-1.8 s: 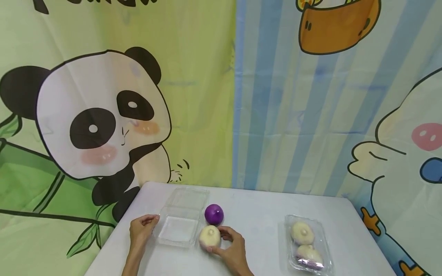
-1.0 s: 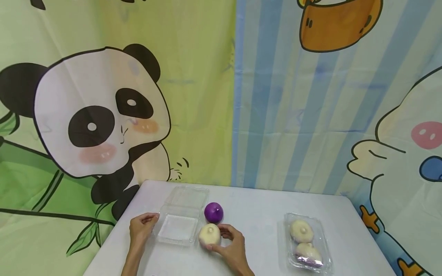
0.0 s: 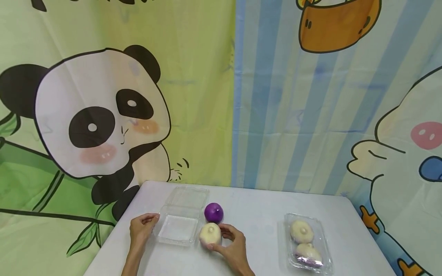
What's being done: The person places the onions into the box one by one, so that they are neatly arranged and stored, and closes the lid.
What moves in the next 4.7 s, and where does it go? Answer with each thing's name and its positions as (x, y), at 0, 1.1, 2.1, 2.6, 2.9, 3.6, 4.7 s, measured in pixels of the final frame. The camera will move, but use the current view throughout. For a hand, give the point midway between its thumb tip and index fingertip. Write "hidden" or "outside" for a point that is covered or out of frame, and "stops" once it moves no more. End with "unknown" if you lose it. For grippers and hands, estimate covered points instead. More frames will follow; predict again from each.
white onion: (211, 235) (207, 231) (203, 231) (200, 230) (199, 230) (196, 226) (181, 222)
right hand: (211, 236) (207, 233) (205, 233) (202, 232) (201, 231) (197, 227) (182, 222)

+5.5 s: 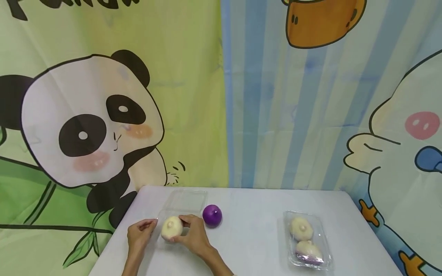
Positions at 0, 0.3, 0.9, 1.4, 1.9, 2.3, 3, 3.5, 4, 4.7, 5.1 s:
right hand: (173, 228) (172, 230) (169, 231) (167, 236) (165, 238) (165, 238) (165, 236) (166, 236) (169, 231) (177, 217) (184, 213)

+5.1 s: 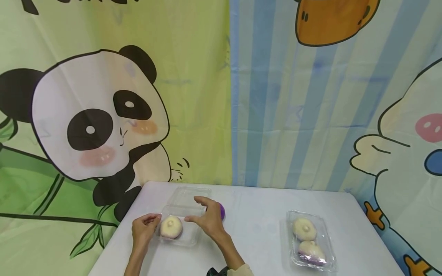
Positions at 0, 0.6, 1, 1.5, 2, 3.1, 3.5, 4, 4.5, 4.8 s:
right hand: (187, 209) (196, 210) (205, 208) (211, 209) (213, 213) stops

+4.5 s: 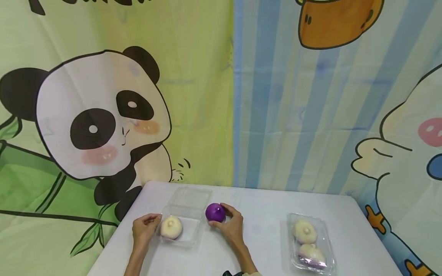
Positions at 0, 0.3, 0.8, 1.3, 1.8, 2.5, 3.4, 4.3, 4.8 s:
purple onion: (215, 213) (215, 213) (215, 214) (216, 213) (215, 214) (213, 211) (205, 211) (194, 216) (191, 218)
right hand: (213, 214) (212, 214) (213, 214) (214, 214) (213, 214) (211, 211) (202, 211) (191, 217) (187, 220)

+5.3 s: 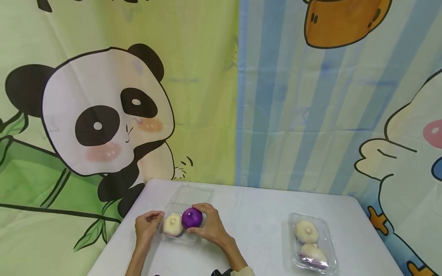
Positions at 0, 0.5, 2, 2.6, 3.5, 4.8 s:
right hand: (188, 220) (186, 222) (185, 225) (185, 222) (211, 199) (211, 195)

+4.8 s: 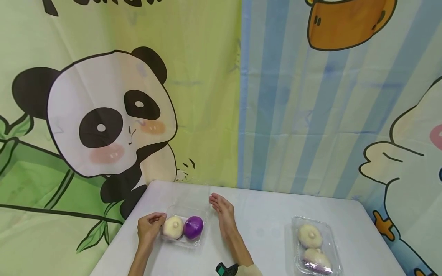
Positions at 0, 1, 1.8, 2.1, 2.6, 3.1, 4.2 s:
left hand: (161, 217) (158, 214) (160, 219) (160, 219) (161, 219) (162, 219) (159, 226)
right hand: (213, 197) (202, 213) (204, 210) (210, 205) (208, 218) (201, 235) (201, 241)

